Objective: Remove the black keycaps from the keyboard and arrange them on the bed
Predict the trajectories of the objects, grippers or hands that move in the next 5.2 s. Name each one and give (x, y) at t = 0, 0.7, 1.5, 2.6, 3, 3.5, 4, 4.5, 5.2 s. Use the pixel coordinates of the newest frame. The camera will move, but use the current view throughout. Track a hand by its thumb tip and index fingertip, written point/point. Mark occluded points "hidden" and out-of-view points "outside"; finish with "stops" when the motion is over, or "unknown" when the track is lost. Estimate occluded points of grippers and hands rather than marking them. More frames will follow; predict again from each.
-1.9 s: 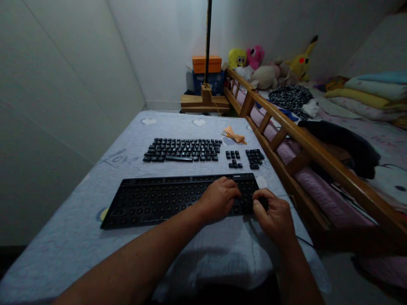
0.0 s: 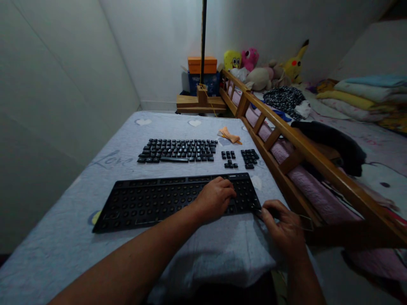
wire keycap puller with black handle: (275, 213) (269, 203) (267, 202) (264, 198) (269, 194) (267, 188) (251, 186) stops
small black keycap: hidden hidden hidden hidden (254, 203) (251, 195) (236, 192) (233, 188) (238, 179)
left hand: (229, 197)/(237, 199) (230, 197)/(236, 199) (230, 197)/(237, 199) (230, 197)/(237, 199) (229, 198)/(237, 199) (236, 200)/(239, 194) (234, 196)/(236, 191) (231, 191)/(233, 188) (232, 189)/(233, 184)
right hand: (264, 209)/(262, 213) (259, 202)/(258, 205) (256, 205)/(254, 205) (256, 202)/(255, 204) (257, 199)/(257, 200) (254, 192)/(255, 193) (241, 188)/(240, 190) (239, 186)/(238, 187) (243, 183)/(237, 177)

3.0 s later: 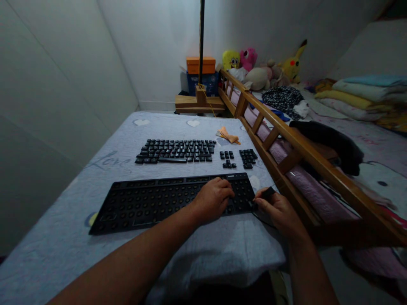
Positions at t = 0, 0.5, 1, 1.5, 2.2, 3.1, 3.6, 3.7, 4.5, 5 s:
wire keycap puller with black handle: (267, 194) (265, 188) (249, 186) (248, 185) (249, 184) (266, 165) (262, 167) (262, 167) (262, 167) (273, 165)
small black keycap: (252, 203) (248, 196) (233, 192) (231, 188) (235, 179) (258, 165) (255, 164) stops
left hand: (228, 198)/(235, 199) (234, 200)/(237, 194) (232, 197)/(234, 191) (229, 192)/(231, 188) (230, 189)/(231, 184) (225, 195)/(233, 198) (226, 203)/(233, 207) (226, 203)/(233, 208) (225, 209)/(233, 214) (226, 210)/(233, 217)
right hand: (256, 199)/(255, 200) (252, 192)/(253, 193) (239, 188)/(238, 190) (237, 186)/(237, 187) (241, 183)/(235, 177) (260, 168)/(258, 165) (256, 168)/(254, 165) (256, 168)/(254, 165) (257, 168)/(255, 163) (269, 162)/(262, 163)

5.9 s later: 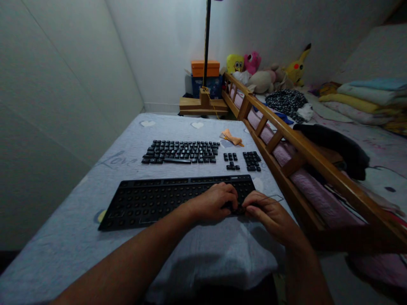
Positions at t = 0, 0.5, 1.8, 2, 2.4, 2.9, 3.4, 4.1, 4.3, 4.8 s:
wire keycap puller with black handle: (257, 203) (254, 204) (257, 205) (256, 204) (256, 205) (258, 207) (265, 208) (273, 203) stops
left hand: (229, 211)/(236, 212) (228, 212)/(235, 212) (231, 211)/(236, 213) (233, 212)/(236, 213) (232, 213)/(235, 214) (231, 212)/(234, 216) (229, 212)/(234, 217) (242, 206)/(242, 209) stops
right hand: (248, 206)/(243, 211) (244, 208)/(240, 212) (248, 205)/(243, 209) (247, 204)/(243, 209) (248, 204)/(243, 208) (251, 206)/(247, 212) (260, 208)/(255, 209) (270, 201)/(266, 199) (271, 201)/(267, 199) (274, 201)/(268, 200)

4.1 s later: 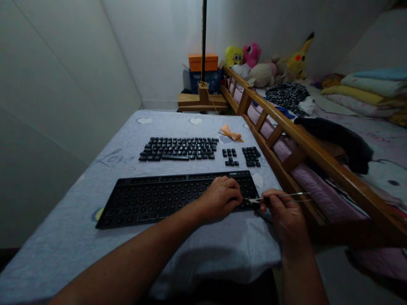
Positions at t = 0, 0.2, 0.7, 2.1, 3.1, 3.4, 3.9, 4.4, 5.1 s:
wire keycap puller with black handle: (272, 198) (273, 198) (275, 199) (277, 199) (277, 199) (278, 199) (283, 200) (286, 199) (283, 215)
left hand: (241, 202)/(241, 205) (243, 204)/(242, 206) (241, 201)/(239, 204) (242, 201)/(240, 205) (239, 207)/(240, 209) (234, 204)/(241, 206) (234, 206)/(241, 209) (229, 193)/(238, 191) (225, 187)/(230, 176)
right hand: (270, 196)/(265, 195) (271, 196)/(266, 195) (273, 196)/(268, 195) (276, 195)/(271, 194) (277, 194)/(271, 195) (281, 194)/(274, 194) (283, 193)/(279, 194) (280, 191)/(276, 194) (266, 199)/(267, 207)

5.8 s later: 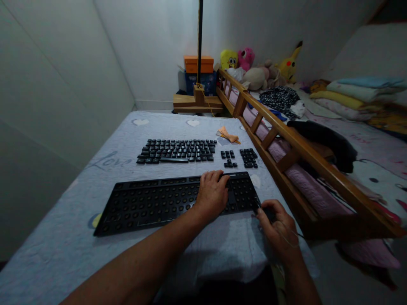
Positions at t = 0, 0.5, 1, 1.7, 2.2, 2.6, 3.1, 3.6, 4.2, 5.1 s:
wire keycap puller with black handle: (270, 215) (267, 219) (271, 218) (269, 211) (268, 210) (270, 209) (271, 209) (273, 209) (271, 211) (278, 212)

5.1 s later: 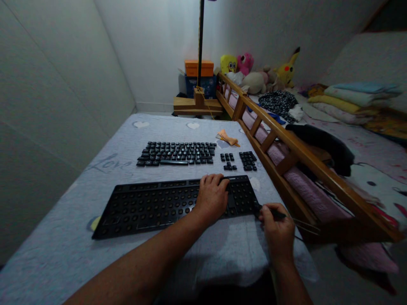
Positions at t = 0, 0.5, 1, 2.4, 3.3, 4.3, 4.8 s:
wire keycap puller with black handle: (277, 215) (278, 209) (277, 196) (270, 209) (270, 209) (282, 212) (267, 220)
black keycap: (256, 205) (256, 205) (256, 205) (256, 205) (255, 204) (260, 200) (247, 206)
left hand: (226, 192)/(230, 182) (226, 192)/(230, 182) (226, 192)/(230, 182) (226, 192)/(230, 182) (226, 192)/(230, 182) (226, 191)/(231, 182) (243, 209)/(248, 200)
right hand: (264, 206)/(263, 210) (263, 201)/(263, 203) (261, 192)/(264, 197) (257, 204)/(258, 210) (258, 203)/(258, 208) (268, 203)/(268, 207) (252, 211)/(251, 214)

